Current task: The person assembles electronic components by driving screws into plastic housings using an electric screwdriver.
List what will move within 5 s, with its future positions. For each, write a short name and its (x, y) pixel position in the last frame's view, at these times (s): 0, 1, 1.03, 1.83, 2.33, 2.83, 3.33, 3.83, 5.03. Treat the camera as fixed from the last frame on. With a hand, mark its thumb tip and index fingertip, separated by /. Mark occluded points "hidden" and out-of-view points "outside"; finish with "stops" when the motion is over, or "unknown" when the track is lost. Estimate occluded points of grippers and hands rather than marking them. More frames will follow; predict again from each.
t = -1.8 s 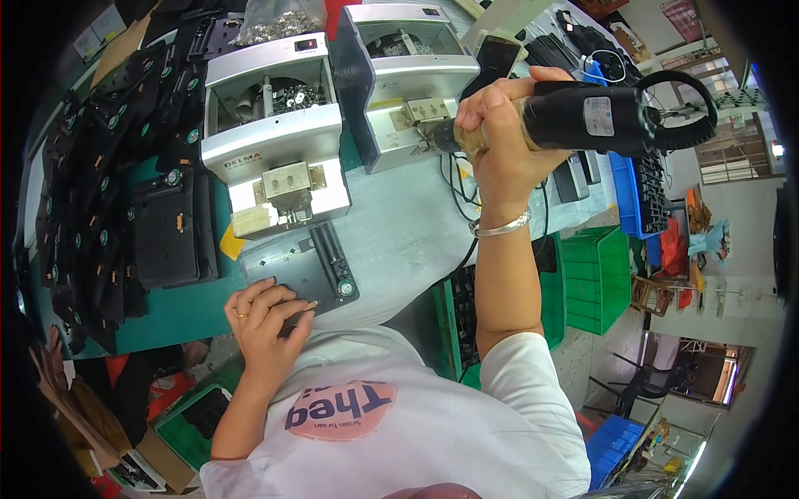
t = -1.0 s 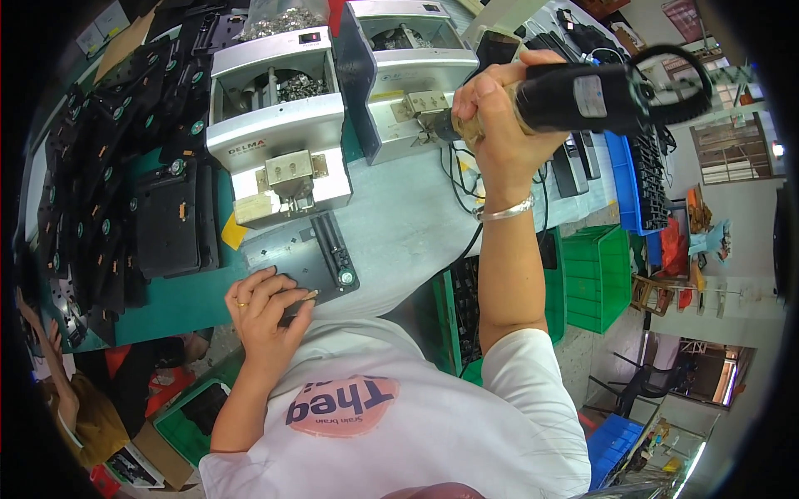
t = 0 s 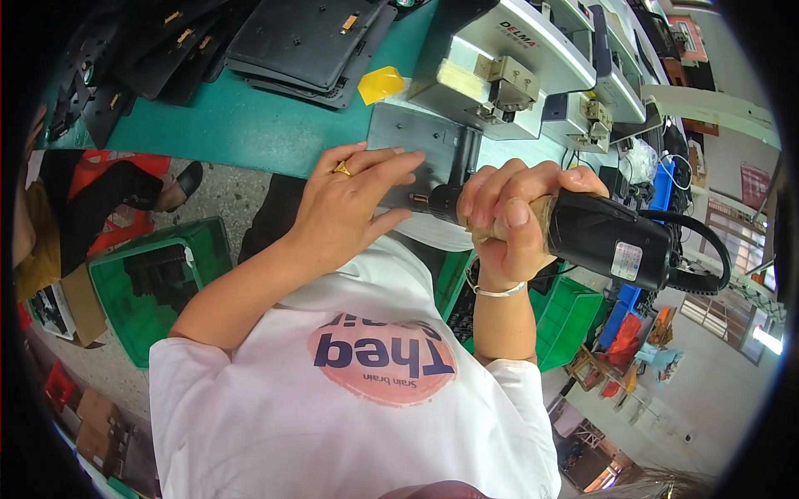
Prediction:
black electric screwdriver: (574, 228) (542, 243) (550, 236) (662, 196) (662, 190) (668, 116) (628, 236) (618, 228) (604, 219)
left hand: (402, 213)/(419, 157) (406, 213)/(424, 159) (407, 213)/(423, 160) (402, 216)/(416, 164) (404, 217)/(417, 166) (402, 218)/(417, 166) (427, 232)/(455, 208) (430, 223)/(460, 208) (437, 217)/(454, 207)
right hand: (514, 202)/(578, 171) (457, 206)/(540, 182) (471, 204)/(548, 178) (630, 131)/(679, 139) (633, 127)/(681, 135) (605, 60)/(652, 46) (595, 202)/(642, 179) (584, 193)/(630, 173) (534, 179)/(592, 159)

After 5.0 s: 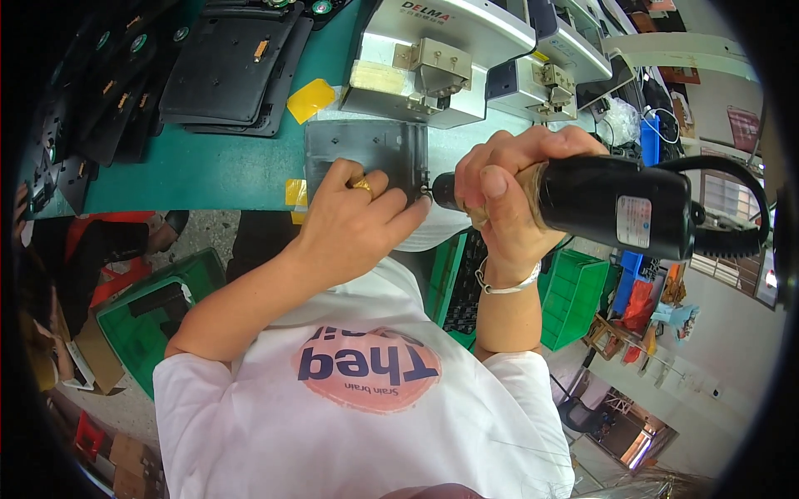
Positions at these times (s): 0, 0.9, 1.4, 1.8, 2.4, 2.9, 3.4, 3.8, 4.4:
black electric screwdriver: (568, 200) (648, 160) (634, 139) (615, 52) (593, 248) (574, 243) (561, 258) (560, 246) (602, 220)
black plastic housing plate: (367, 166) (368, 167) (368, 167) (367, 167) (368, 166) (368, 165) (366, 163) (368, 166) (369, 200)
left hand: (398, 221)/(414, 208) (392, 220)/(420, 204) (391, 219)/(420, 203) (399, 221)/(419, 206) (402, 219)/(421, 200) (402, 220)/(423, 200) (401, 222)/(421, 199) (396, 229)/(424, 191) (360, 265)/(369, 153)
right hand: (476, 168)/(544, 131) (598, 93)/(668, 93) (565, 67)/(645, 66) (524, 15)/outside (551, 224)/(605, 188) (518, 213)/(582, 178) (502, 226)/(571, 207) (492, 204)/(570, 179) (597, 199)/(625, 177)

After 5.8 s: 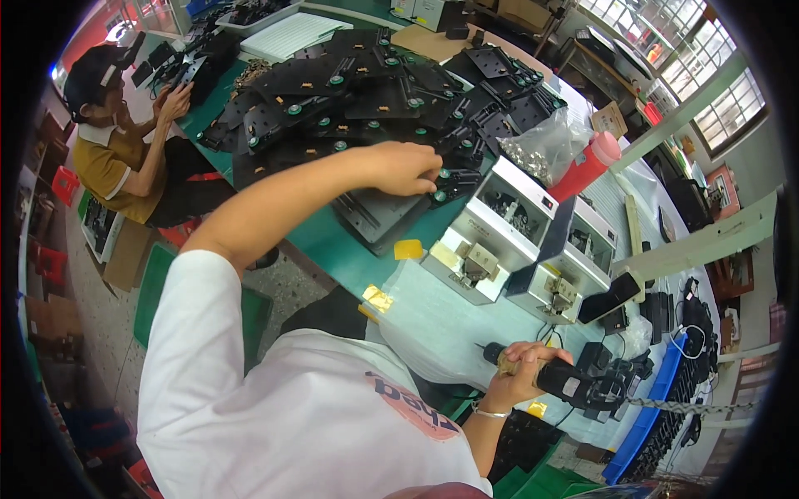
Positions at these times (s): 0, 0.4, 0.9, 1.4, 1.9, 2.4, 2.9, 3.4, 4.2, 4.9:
black electric screwdriver: (549, 375) (550, 384) (546, 386) (579, 328) (551, 305) (554, 262) (538, 341) (526, 351) (504, 352) (552, 316)
black plastic housing plate: (308, 76) (319, 75) (330, 75) (320, 78) (407, 324) (419, 315) stops
left hand: (428, 192)/(426, 181) (363, 116)/(386, 53) (300, 107)/(339, 50) (287, 110)/(310, 35) (367, 350)/(426, 295) (387, 342)/(428, 296) (406, 364)/(430, 348) (415, 355)/(438, 352) stops
right hand: (532, 352)/(563, 344) (535, 359)/(562, 358) (540, 365)/(570, 360) (563, 300)/(615, 292) (523, 273)/(579, 269) (508, 241)/(548, 219) (517, 317)/(565, 308) (502, 329)/(551, 320) (475, 324)/(526, 333) (535, 282)/(590, 278)

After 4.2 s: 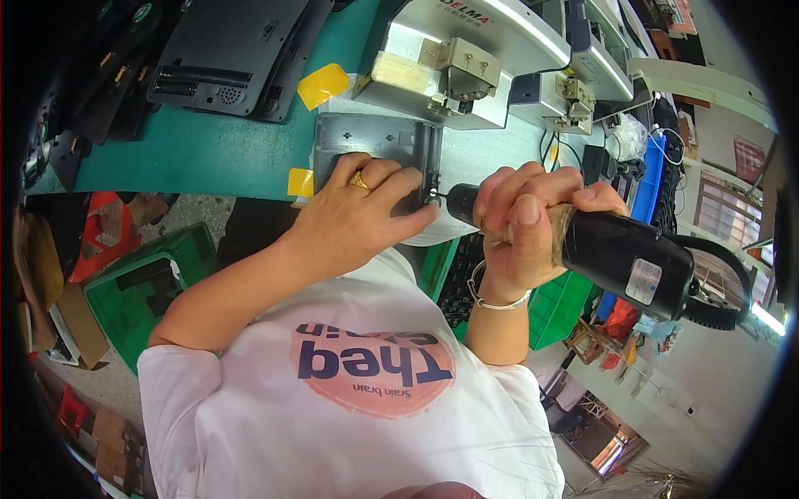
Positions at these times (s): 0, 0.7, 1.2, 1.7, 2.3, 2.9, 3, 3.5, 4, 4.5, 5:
black electric screwdriver: (577, 241) (668, 201) (663, 201) (656, 205) (653, 204) (663, 144) (651, 102) (596, 270) (585, 266) (567, 281) (610, 263)
right hand: (519, 201)/(589, 191) (644, 137)/(707, 140) (640, 126)/(696, 139) (617, 115)/(685, 134) (623, 117)/(687, 144) (586, 60)/(667, 56) (565, 42)/(640, 17) (561, 244)/(627, 210) (550, 242)/(607, 214) (522, 251)/(589, 235) (583, 226)/(641, 214)

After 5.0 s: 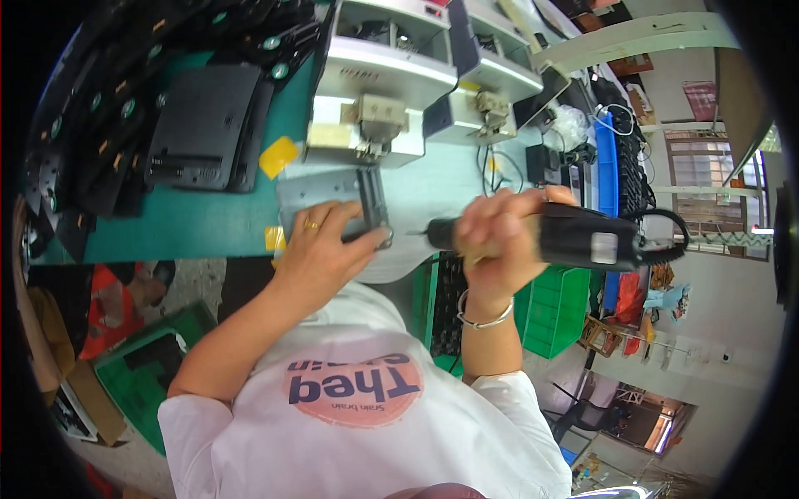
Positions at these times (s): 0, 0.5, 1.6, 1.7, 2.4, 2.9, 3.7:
black electric screwdriver: (547, 237) (603, 153) (600, 150) (600, 150) (603, 149) (501, 239) (462, 237)
left hand: (369, 258)/(381, 236) (361, 260)/(377, 238) (356, 262)/(374, 239) (356, 261)/(374, 239) (354, 261)/(366, 231) (335, 266)/(340, 250) (337, 261)/(339, 250)
right hand: (507, 213)/(565, 185) (576, 113)/(612, 115) (570, 113)/(605, 111) (567, 112)/(603, 108) (567, 119)/(599, 103) (437, 233)/(494, 186) (383, 236)/(433, 181)

